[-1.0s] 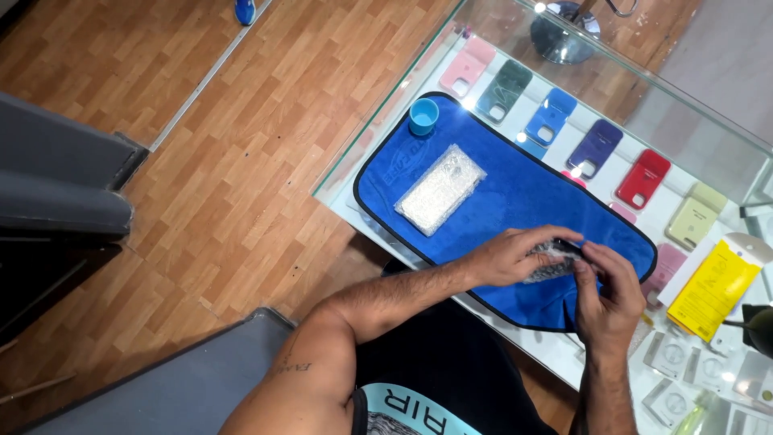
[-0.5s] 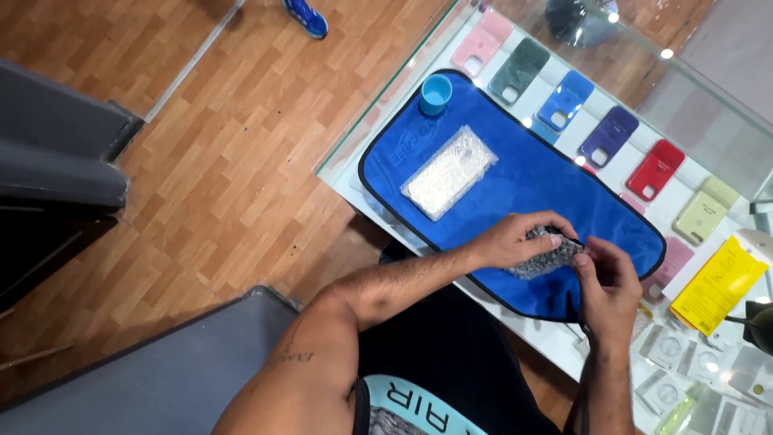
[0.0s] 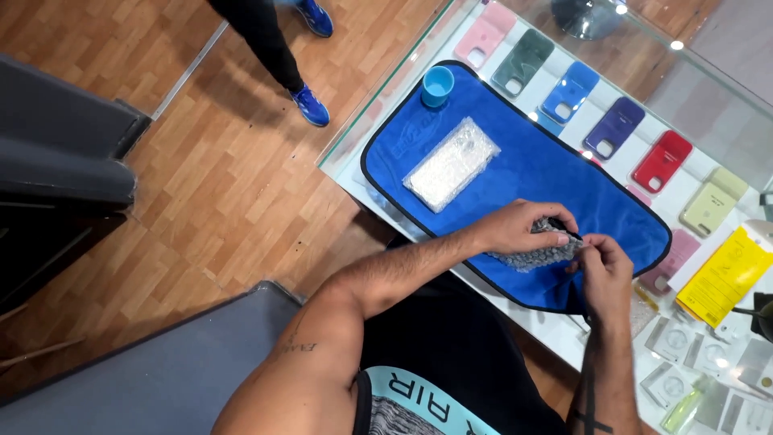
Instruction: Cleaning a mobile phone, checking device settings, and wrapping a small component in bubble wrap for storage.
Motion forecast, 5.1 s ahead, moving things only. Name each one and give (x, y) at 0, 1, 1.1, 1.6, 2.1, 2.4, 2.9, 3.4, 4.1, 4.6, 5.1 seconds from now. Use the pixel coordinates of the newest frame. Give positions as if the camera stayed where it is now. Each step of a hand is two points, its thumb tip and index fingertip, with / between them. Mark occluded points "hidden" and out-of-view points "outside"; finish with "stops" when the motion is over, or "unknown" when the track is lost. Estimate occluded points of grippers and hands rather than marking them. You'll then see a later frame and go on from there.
dark phone in bubble wrap: (539, 249) (541, 249) (537, 249) (540, 246) (537, 247) (539, 243) (553, 234) (570, 233) (534, 227) (534, 230) (529, 235)
left hand: (564, 236)/(575, 228) (579, 217)/(580, 218) (579, 220)/(579, 215) (571, 213)/(571, 209) (564, 211)/(567, 204) (576, 204)/(578, 191) (579, 199)/(573, 197) (578, 208)/(575, 197) (545, 189)/(542, 185) (540, 191)/(538, 180) (539, 201)/(542, 189)
right hand: (581, 246)/(575, 243) (590, 234)/(585, 234) (594, 232)/(588, 234) (601, 228)/(595, 230) (597, 222)/(593, 223) (584, 222)/(584, 220) (605, 219)/(604, 218) (617, 219)/(618, 223) (588, 231)/(598, 220) (726, 290)/(703, 253) outside/(453, 426)

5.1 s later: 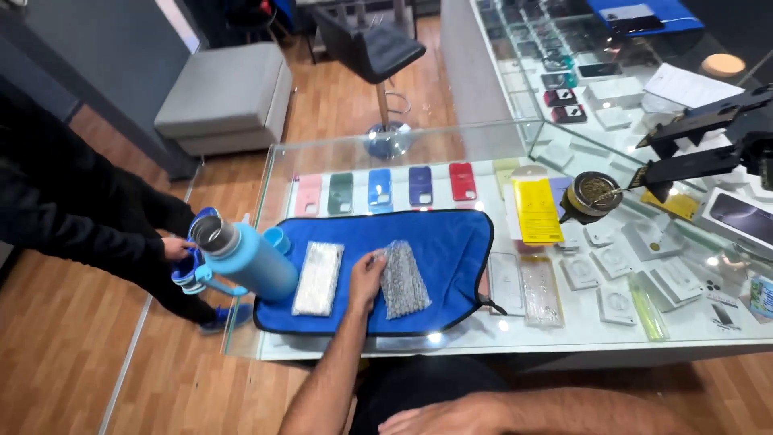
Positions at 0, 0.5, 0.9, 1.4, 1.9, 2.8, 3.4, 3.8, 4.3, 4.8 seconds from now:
dark phone in bubble wrap: (403, 279) (399, 274) (398, 270) (376, 271) (384, 261) (414, 253) (389, 258) (361, 270) (364, 276) (348, 275)
white phone in bubble wrap: (319, 278) (319, 278) (319, 278) (319, 278) (319, 278) (325, 263) (352, 262) (341, 264) (341, 266) (327, 253)
left hand: (385, 254)/(385, 246) (384, 253)/(384, 249) (377, 249)/(376, 244) (352, 254)/(350, 248) (365, 266)/(365, 255) (344, 270)/(316, 237) (354, 252)/(330, 243) (349, 274)/(337, 270) (349, 271)/(337, 272) (334, 265)/(330, 275)
right hand: outside outside outside (395, 303)/(396, 279) (390, 294)/(389, 266) (410, 268)/(414, 248) (392, 267)/(394, 253) (356, 278)/(372, 262) (367, 284)/(379, 268) (348, 286)/(362, 260)

